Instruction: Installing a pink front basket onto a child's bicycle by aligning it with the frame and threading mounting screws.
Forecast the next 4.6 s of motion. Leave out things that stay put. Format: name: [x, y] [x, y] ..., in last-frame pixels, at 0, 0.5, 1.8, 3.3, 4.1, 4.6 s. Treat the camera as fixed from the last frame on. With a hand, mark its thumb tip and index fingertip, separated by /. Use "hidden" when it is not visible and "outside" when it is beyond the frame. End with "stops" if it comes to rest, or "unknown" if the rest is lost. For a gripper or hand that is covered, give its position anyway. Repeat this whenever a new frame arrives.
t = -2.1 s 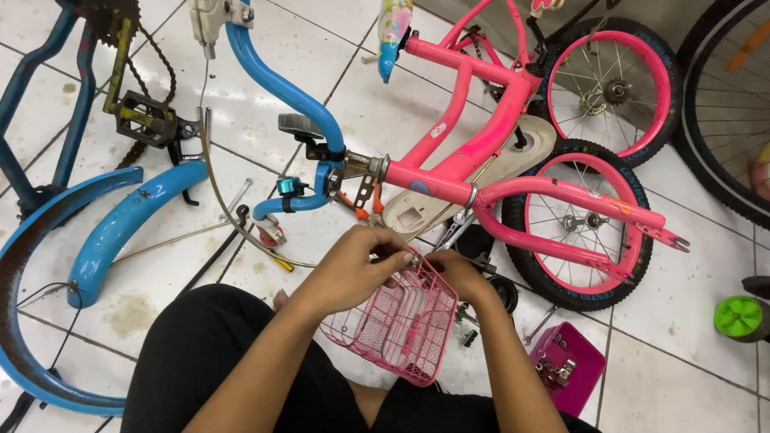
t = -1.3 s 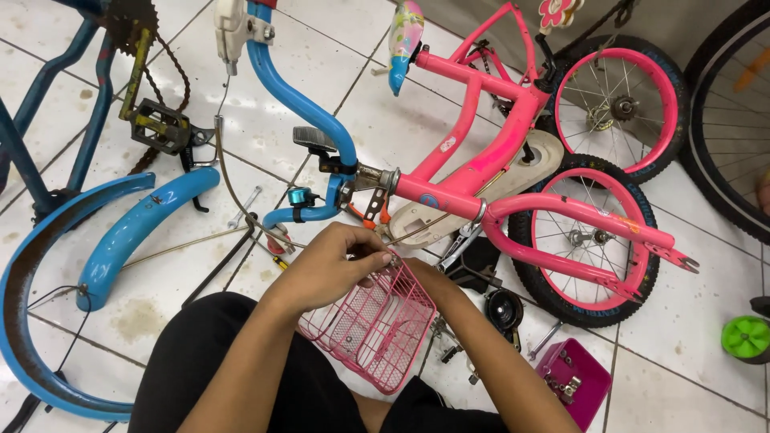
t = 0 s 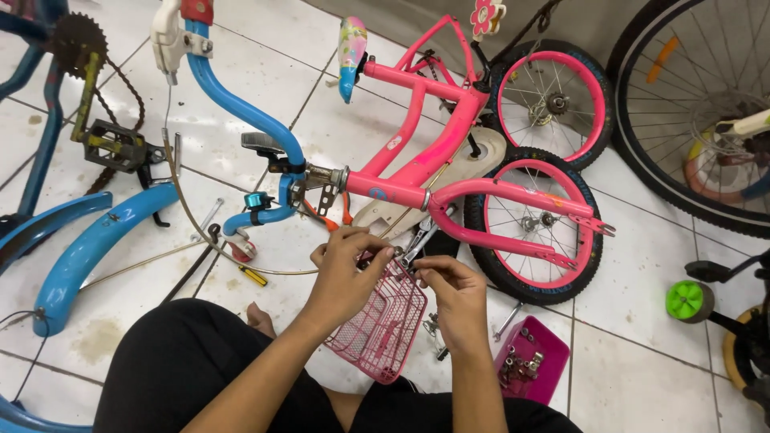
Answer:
left hand: [390, 252]/[391, 251] [403, 260]/[407, 259] [378, 247]/[394, 257] [403, 252]/[403, 261] [401, 256]/[402, 270] [403, 261]/[408, 257]
right hand: [421, 270]/[419, 261] [410, 273]/[407, 253] [408, 268]/[412, 254] [401, 268]/[409, 256] stops

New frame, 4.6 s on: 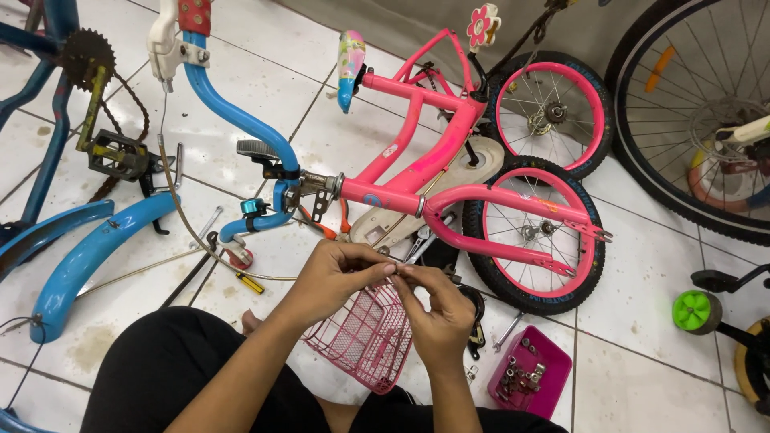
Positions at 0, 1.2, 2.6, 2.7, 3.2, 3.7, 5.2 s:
left hand: [395, 269]/[401, 265] [394, 270]/[399, 266] [390, 266]/[399, 264] [391, 266]/[401, 263] [389, 264]/[399, 261] [389, 264]/[399, 261] [454, 308]/[464, 294]
right hand: [393, 279]/[401, 269] [396, 277]/[399, 266] [401, 273]/[393, 278] [391, 280]/[397, 266] [402, 274]/[397, 269] [396, 276]/[396, 270] [464, 310]/[462, 308]

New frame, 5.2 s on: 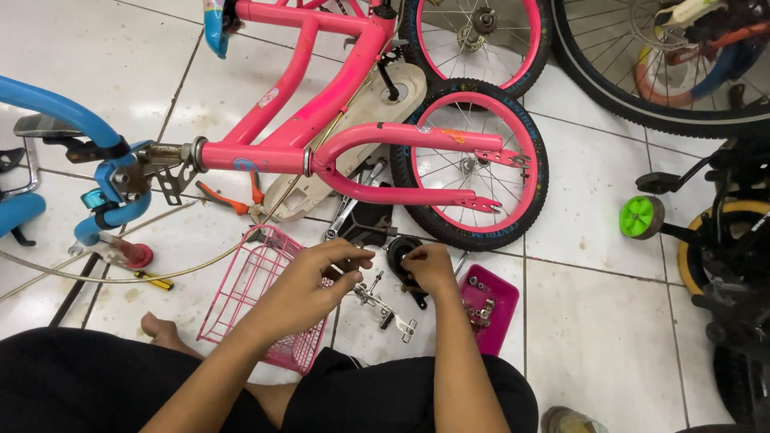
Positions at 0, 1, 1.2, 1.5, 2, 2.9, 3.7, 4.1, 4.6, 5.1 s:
small metal screw: hidden [322, 262] [314, 270] [304, 285] [297, 284] [302, 284] [310, 277] stops
flat dark metal mounting strip: [405, 257] [346, 250] [343, 257] [312, 260] [306, 267] [314, 275] [315, 278] [310, 283] stops
left hand: [360, 275]/[373, 257] [320, 257]/[339, 242] [312, 264]/[329, 259] [301, 293]/[309, 270] [292, 284]/[297, 277] [293, 286]/[298, 281] [305, 295]/[308, 284] [302, 295]/[300, 293] stops
right hand: [405, 263]/[404, 260] [319, 277]/[322, 271] [318, 282]/[321, 273] [316, 283]/[320, 272] [311, 285]/[313, 273] [319, 285]/[331, 261] [324, 282]/[337, 265] [317, 286]/[336, 273] [320, 281]/[330, 271] [322, 282]/[334, 273]

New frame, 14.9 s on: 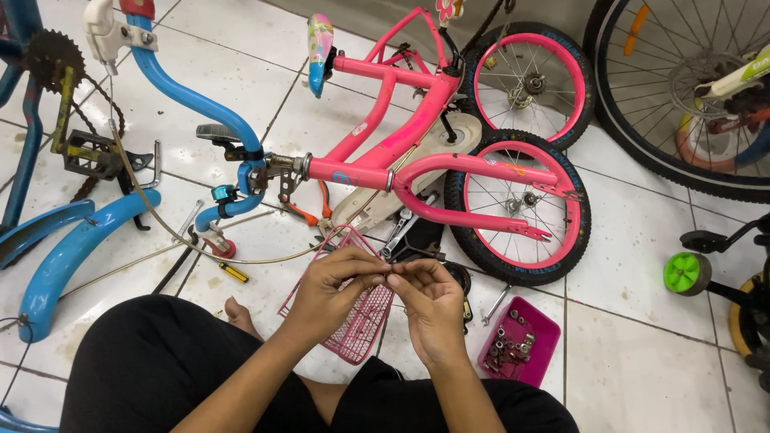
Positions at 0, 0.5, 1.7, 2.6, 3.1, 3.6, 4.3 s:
small metal screw: [387, 273] [385, 273] [382, 270] [385, 267] [385, 269] [382, 265] [361, 251]
flat dark metal mounting strip: [391, 274] [389, 274] [384, 271] [388, 271] [394, 272] [388, 268] [360, 287]
left hand: [381, 276]/[390, 267] [381, 274]/[387, 268] [379, 272]/[383, 269] [380, 271]/[384, 267] [379, 269]/[385, 267] [376, 265]/[383, 262] [358, 251]/[363, 252]
right hand: [392, 282]/[409, 269] [387, 283]/[404, 272] [384, 281]/[390, 272] [393, 276]/[403, 268] [385, 281]/[401, 268] [382, 278]/[386, 269] [374, 291]/[372, 285]

